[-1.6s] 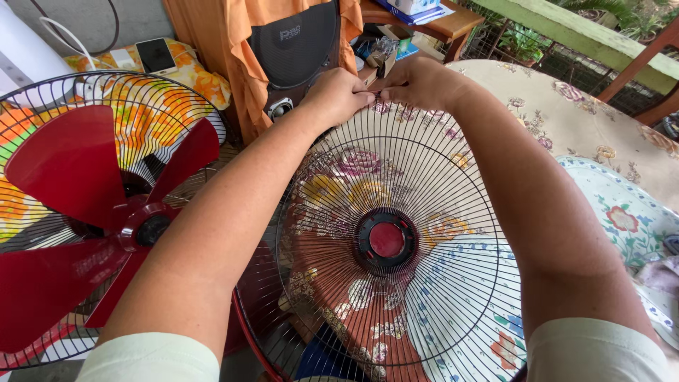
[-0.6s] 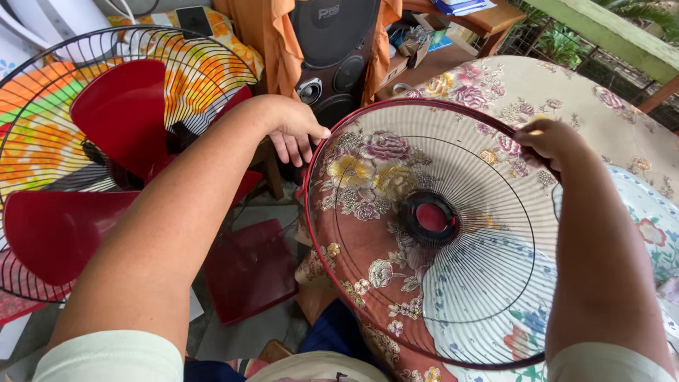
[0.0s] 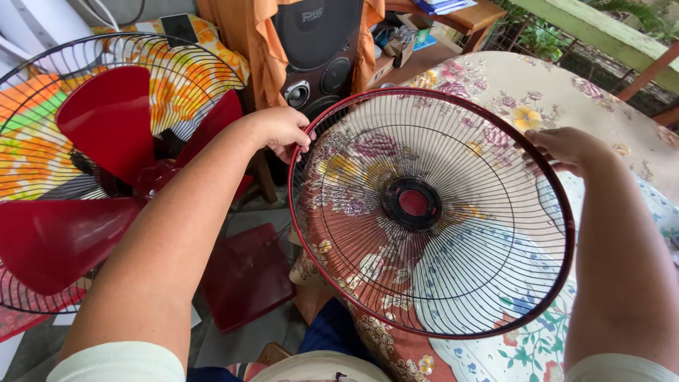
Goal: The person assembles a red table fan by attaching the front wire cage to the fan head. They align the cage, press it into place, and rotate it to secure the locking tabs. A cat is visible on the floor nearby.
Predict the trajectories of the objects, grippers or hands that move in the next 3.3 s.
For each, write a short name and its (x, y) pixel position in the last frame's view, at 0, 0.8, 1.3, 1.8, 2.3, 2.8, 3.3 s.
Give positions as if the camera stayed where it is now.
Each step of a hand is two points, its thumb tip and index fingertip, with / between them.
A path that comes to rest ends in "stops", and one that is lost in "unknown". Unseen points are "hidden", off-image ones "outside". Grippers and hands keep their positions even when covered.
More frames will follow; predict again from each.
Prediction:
round wire front fan cage with red rim: (420, 208) (406, 199) (379, 200) (388, 195) (388, 206) (384, 205) (390, 204)
left hand: (308, 145)/(312, 143) (319, 95)/(319, 101) (280, 116)/(275, 121) (285, 118)/(261, 104) (282, 131)/(295, 136) (268, 140)/(277, 151) (306, 97)/(289, 58)
right hand: (532, 134)/(528, 145) (493, 88)/(496, 106) (512, 112)/(508, 118) (522, 178)/(506, 156) (508, 162)/(494, 139) (495, 125)/(483, 108) (506, 89)/(493, 69)

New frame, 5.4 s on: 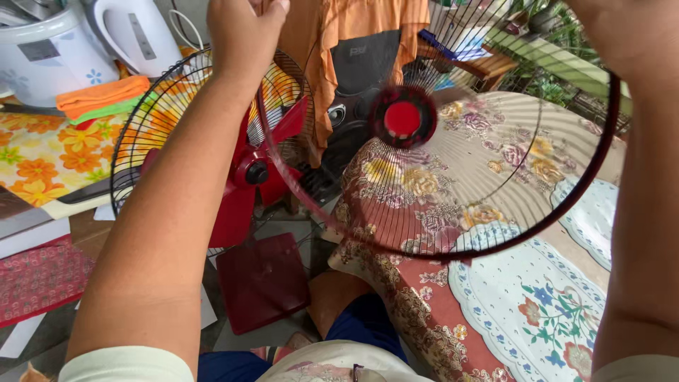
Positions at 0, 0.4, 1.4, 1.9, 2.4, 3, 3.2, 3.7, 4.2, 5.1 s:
round wire front fan cage with red rim: (416, 115) (437, 25) (281, 75) (263, 110) (251, 142) (221, 208) (219, 207) (207, 191) (196, 185) (202, 187)
left hand: outside/(264, 2) outside (158, 164)/(131, 107) (77, 165)/(102, 178) (104, 52)/(110, 78) (262, 126)/(236, 122) (238, 134)/(219, 111) (15, 243)/(40, 240) (32, 243)/(49, 250) (47, 235)/(47, 237)

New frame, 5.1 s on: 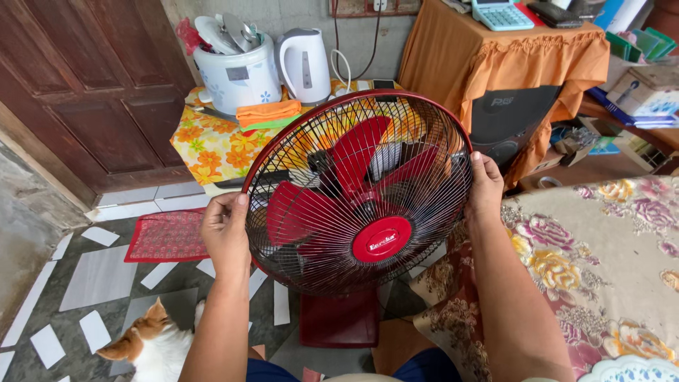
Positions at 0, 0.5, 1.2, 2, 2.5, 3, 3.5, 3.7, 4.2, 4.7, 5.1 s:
left hand: (242, 197)/(241, 199) (245, 198)/(244, 199) (248, 198)/(248, 199) (250, 169)/(244, 157) (358, 103)/(348, 107) (363, 111)/(349, 109) (362, 108)/(346, 107) (363, 106)/(346, 107) (373, 99)/(356, 98) (373, 98)/(357, 110) (376, 100)/(360, 108)
right hand: (478, 152)/(470, 155) (471, 150)/(460, 151) (472, 148)/(460, 151) (467, 151)/(456, 153) (469, 153)/(457, 154) (468, 156)/(456, 154) (465, 156)/(453, 151) (464, 154)/(453, 152) (463, 153)/(453, 150) (463, 153)/(447, 152) (467, 147)/(445, 148)

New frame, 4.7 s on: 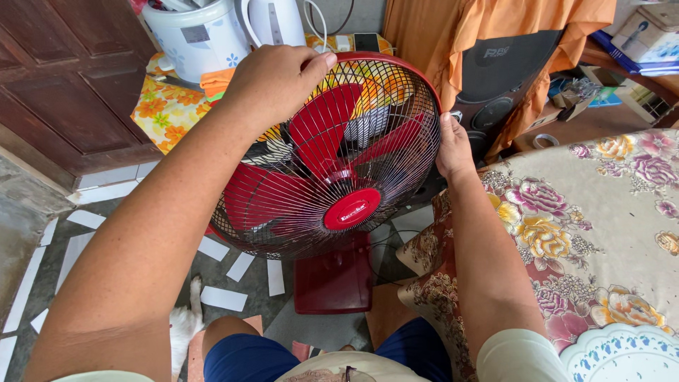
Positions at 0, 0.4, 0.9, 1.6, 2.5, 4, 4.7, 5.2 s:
round wire front fan cage with red rim: (332, 162) (332, 163) (333, 164) (334, 164) (332, 166) (325, 169) (317, 167) (318, 171)
left hand: (331, 57)/(319, 72) (334, 59)/(321, 70) (335, 62)/(324, 76) (336, 60)/(324, 75) (337, 61)/(322, 78) (334, 66)/(312, 89) (274, 84)/(267, 96) (261, 91)/(255, 98)
right hand: (448, 114)/(431, 113) (452, 107)/(430, 108) (453, 87)/(430, 96) (453, 89)/(435, 98) (435, 77)/(420, 93) (417, 57)/(403, 54) (288, 52)/(311, 64) (269, 54)/(292, 63)

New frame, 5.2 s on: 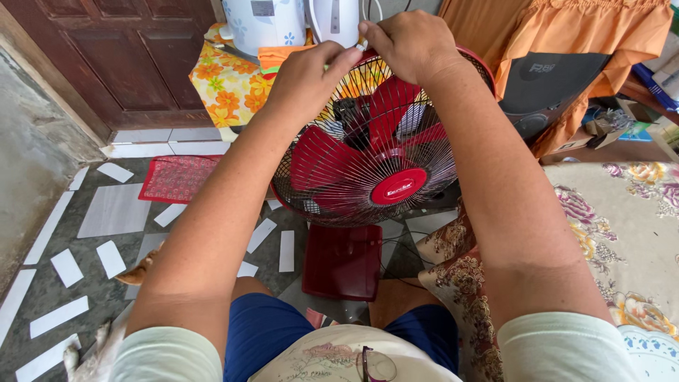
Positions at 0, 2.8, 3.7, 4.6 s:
left hand: (356, 57)/(340, 65) (301, 204)/(297, 193) (300, 209)/(302, 203) (342, 219)/(339, 211)
right hand: (365, 25)/(376, 40) (462, 42)/(464, 41) (458, 35)/(449, 45) (460, 41)/(457, 45)

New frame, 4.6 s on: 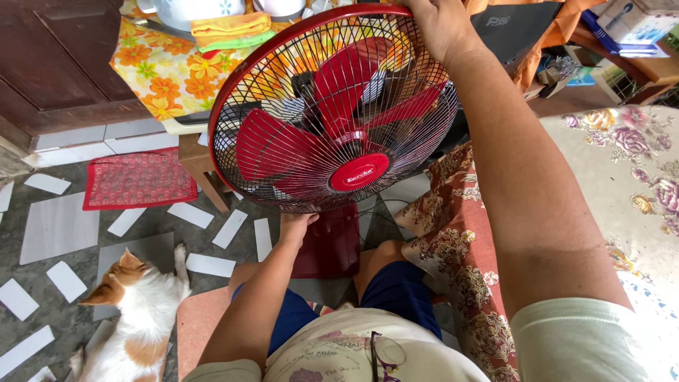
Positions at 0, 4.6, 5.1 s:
round wire front fan cage with red rim: (339, 117) (311, 111) (314, 107)
left hand: (314, 202)/(308, 194) (246, 178)/(258, 168) (191, 153)/(194, 133)

